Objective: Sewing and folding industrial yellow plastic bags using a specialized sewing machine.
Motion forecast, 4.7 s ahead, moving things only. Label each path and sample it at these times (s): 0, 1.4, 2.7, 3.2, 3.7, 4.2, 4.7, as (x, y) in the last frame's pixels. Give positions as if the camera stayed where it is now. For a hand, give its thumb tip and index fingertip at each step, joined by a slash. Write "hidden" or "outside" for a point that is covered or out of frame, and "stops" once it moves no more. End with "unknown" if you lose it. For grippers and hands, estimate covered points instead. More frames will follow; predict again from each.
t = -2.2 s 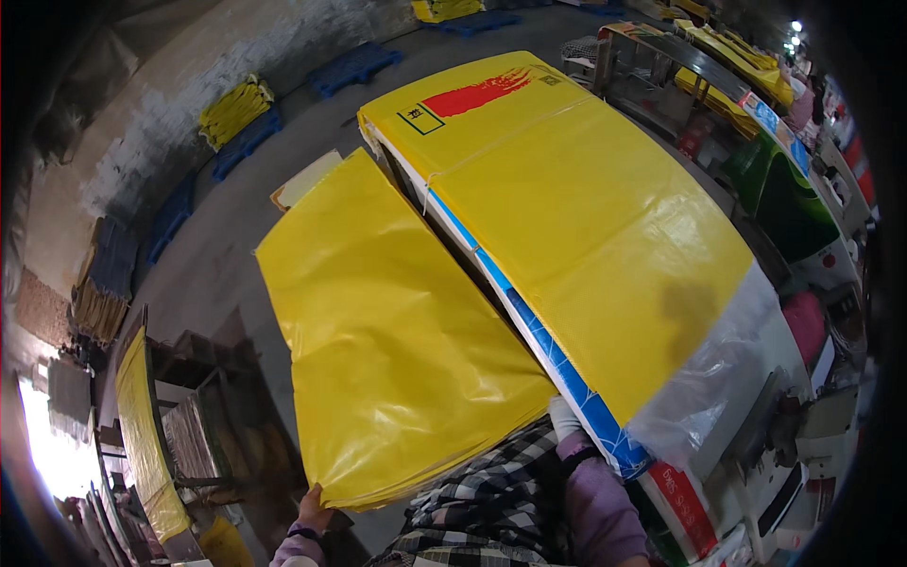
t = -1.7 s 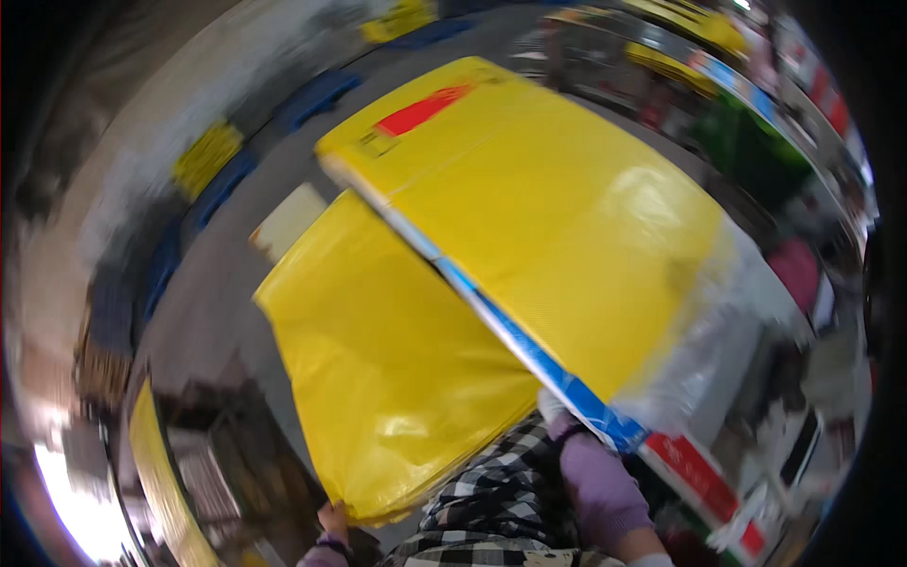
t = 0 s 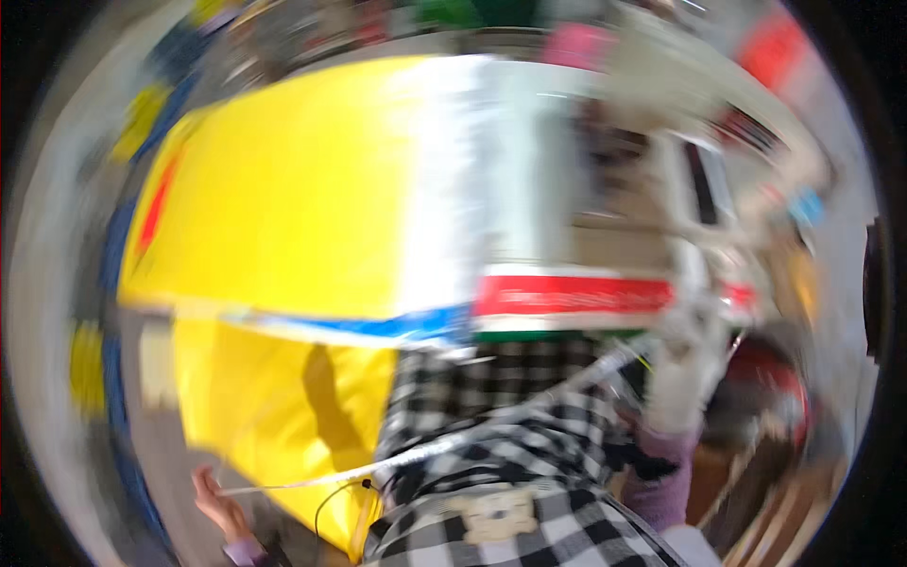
clear plastic tie strip: (439, 445) (432, 390) hidden hidden hidden (316, 432) (316, 432)
clear plastic tie strip: hidden hidden hidden (711, 422) (687, 386) (176, 513) (206, 518)
left hand: (216, 481)/(221, 475) (414, 329)/(407, 317) (502, 356)/(502, 348) (465, 370)/(468, 365) (472, 400)/(469, 380) outside/(145, 553) (185, 520)/(188, 518)
right hand: (665, 314)/(659, 293) (502, 407)/(490, 383) (728, 408)/(733, 408) (731, 395)/(734, 395) (480, 409)/(487, 403) (335, 426)/(314, 421) (306, 353)/(272, 318)

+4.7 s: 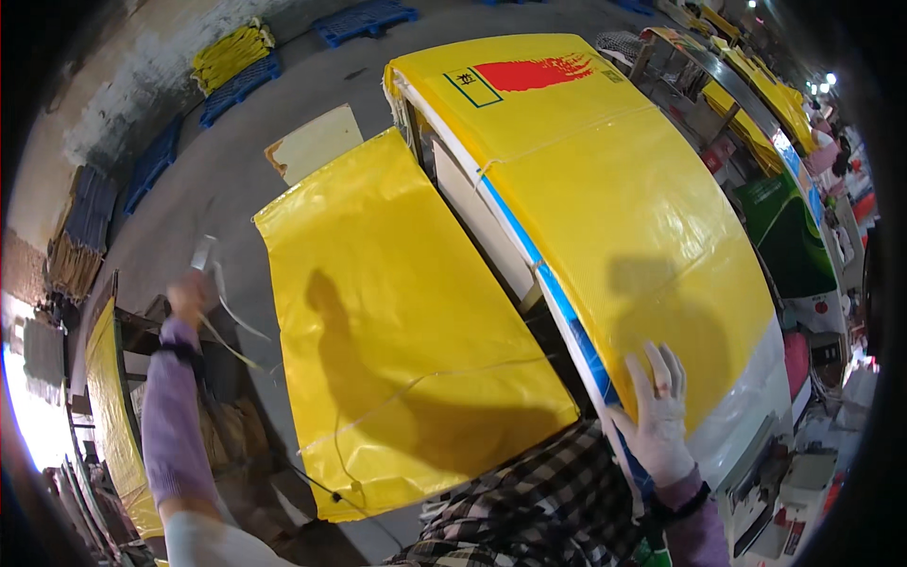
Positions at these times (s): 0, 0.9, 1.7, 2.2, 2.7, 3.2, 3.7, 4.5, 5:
clear plastic tie strip: (227, 305) hidden (410, 219) stops
stack of yellow printed bags with clear liners: (616, 213) (616, 213) (633, 237) (629, 272) (626, 263) (652, 233) (640, 237) (634, 226) (626, 204)
left hand: (201, 276)/(206, 277) (547, 243)/(551, 245) (491, 248)/(495, 240) (532, 267)/(529, 261) (535, 223)/(535, 225) (589, 166)/(583, 155) (548, 167)/(529, 159) (600, 214)/(605, 219) (541, 146)/(538, 144)
right hand: (604, 417)/(622, 368) (603, 412)/(615, 373) (672, 429)/(687, 419) (663, 506)/(670, 498) (650, 485)/(663, 461) (720, 455)/(731, 437) (665, 437)/(688, 404) (681, 384)/(708, 341) (706, 344)/(716, 346)

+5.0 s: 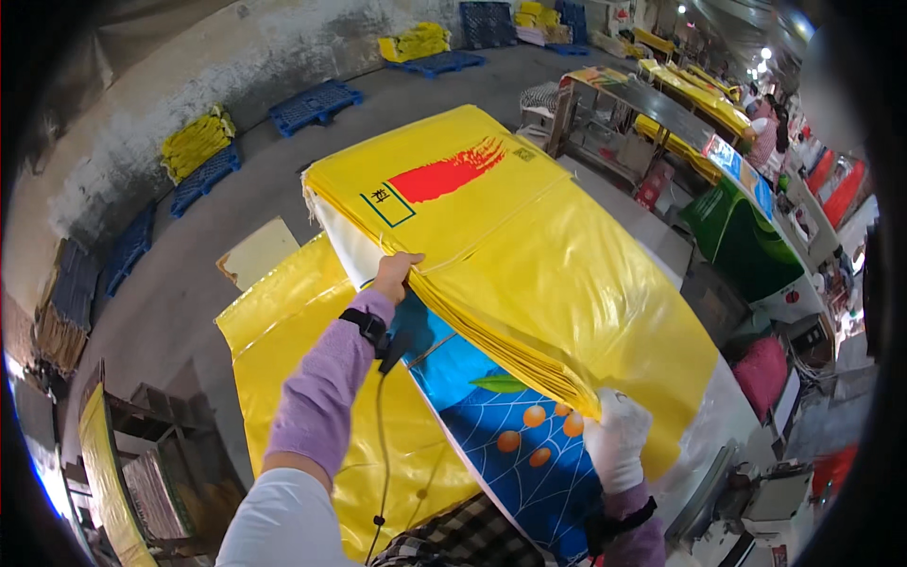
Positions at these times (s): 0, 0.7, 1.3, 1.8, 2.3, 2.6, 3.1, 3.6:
stack of yellow printed bags with clear liners: (531, 269) (504, 357) (503, 370) (506, 346) (573, 410) (547, 507) (546, 145) (534, 310)
left hand: (418, 244)/(418, 241) (314, 354)/(315, 343) (347, 304)/(354, 301) (237, 341)/(251, 333) (265, 297)/(275, 292) (203, 271)/(241, 236) outside (435, 208)/(446, 187)
right hand: (590, 403)/(601, 404) outside/(572, 565) outside/(570, 563) outside/(566, 566) outside unknown

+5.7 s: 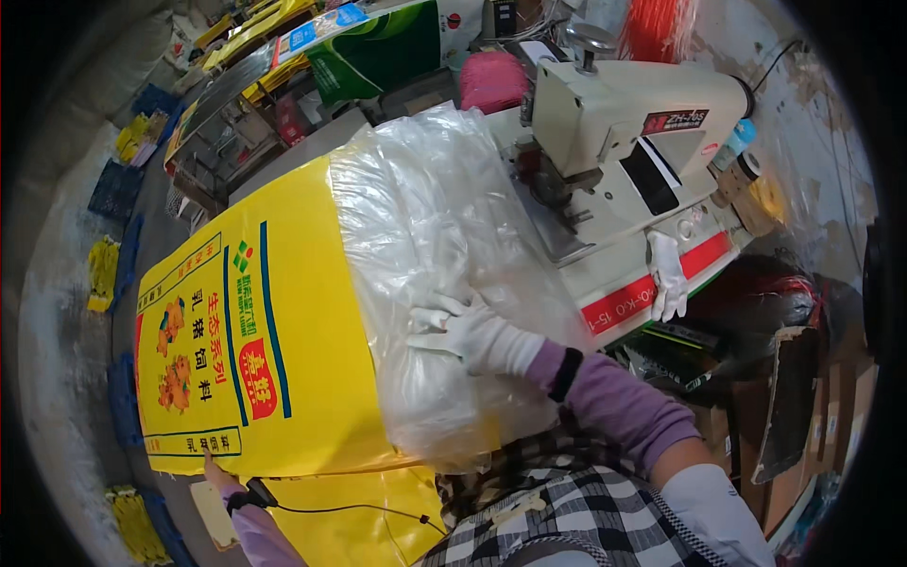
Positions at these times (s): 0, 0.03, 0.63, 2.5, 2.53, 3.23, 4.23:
stack of yellow printed bags with clear liners: (291, 319) (296, 316) (296, 337) (296, 349) (298, 346) (302, 321) (320, 337)
yellow printed bag with clear liner: (276, 319) (282, 315) (269, 338) (270, 345) (273, 342) (287, 316) (316, 312)
left hand: (201, 439)/(209, 432) (204, 443)/(211, 436) (297, 456)/(303, 451) (249, 449)/(261, 452) (248, 447)/(258, 451) (235, 441)/(242, 429) (475, 363)/(462, 354)
right hand: (457, 352)/(423, 343) (457, 351)/(424, 340) (425, 435)/(388, 377) (522, 386)/(512, 380) (520, 386)/(511, 380) (491, 413)/(471, 403) unknown

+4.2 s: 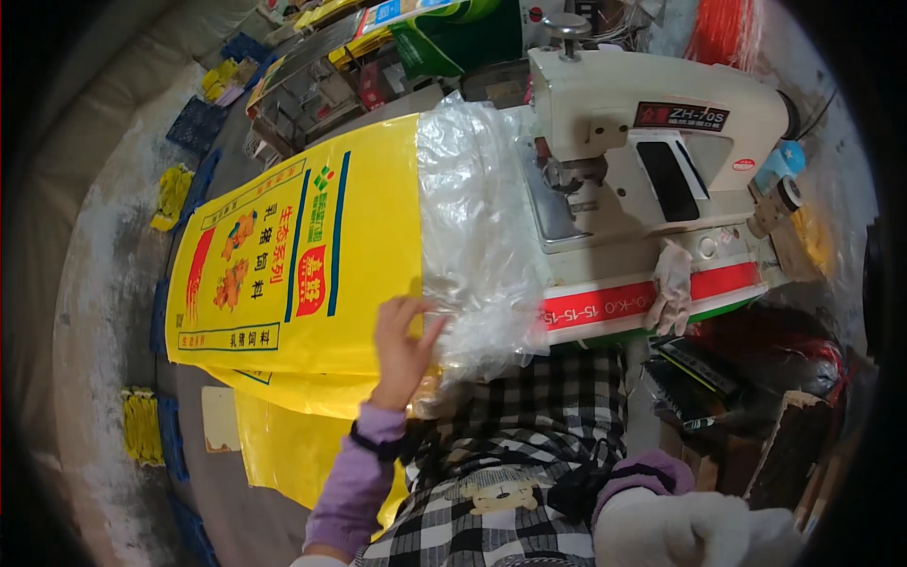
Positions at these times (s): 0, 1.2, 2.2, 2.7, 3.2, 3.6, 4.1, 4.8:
yellow printed bag with clear liner: (312, 248) (285, 251) (291, 305) (286, 303) (283, 319) (433, 267) (457, 293) (449, 163)
left hand: (441, 323)/(429, 311) (377, 294)/(377, 278) (314, 506)/(314, 496) (287, 486)/(285, 482) (214, 423)/(216, 412) (459, 135)/(471, 127) (510, 180)/(528, 179) (426, 243)/(440, 230)

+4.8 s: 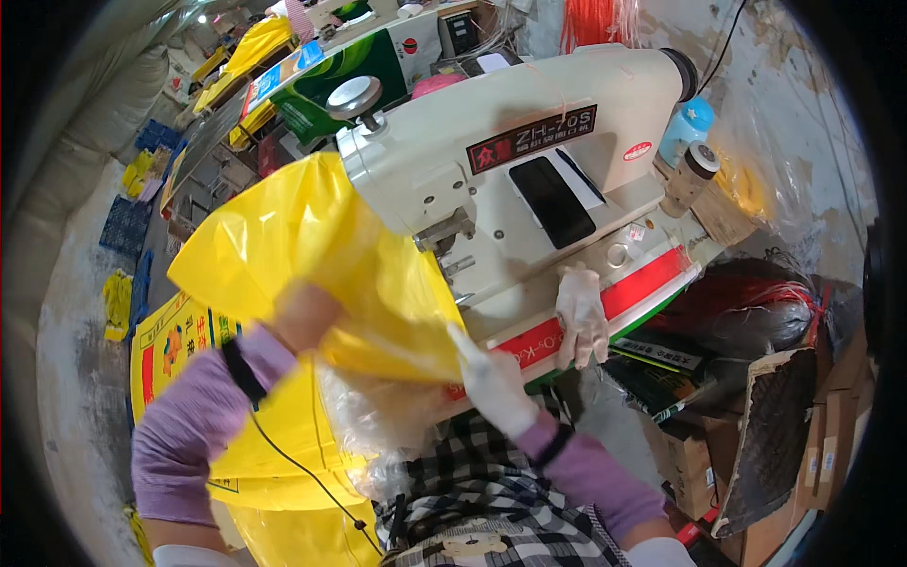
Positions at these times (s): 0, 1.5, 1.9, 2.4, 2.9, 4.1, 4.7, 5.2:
yellow printed bag with clear liner: (319, 262) (345, 371) (327, 274) (335, 313) (328, 377) (324, 311) (295, 282) (299, 367)
left hand: (322, 346)/(330, 330) (463, 527)/(463, 504) (347, 382)/(329, 368) (429, 398)/(421, 390) (472, 503)/(467, 487) (207, 290)/(198, 239) (116, 215)/(117, 193) (402, 521)/(429, 466)
right hand: (459, 366)/(449, 329) (475, 476)/(483, 428) (460, 370)/(456, 329) (479, 441)/(469, 416) (497, 479)/(488, 471) (441, 324)/(444, 303) (391, 415)/(402, 399) (422, 509)/(411, 500)

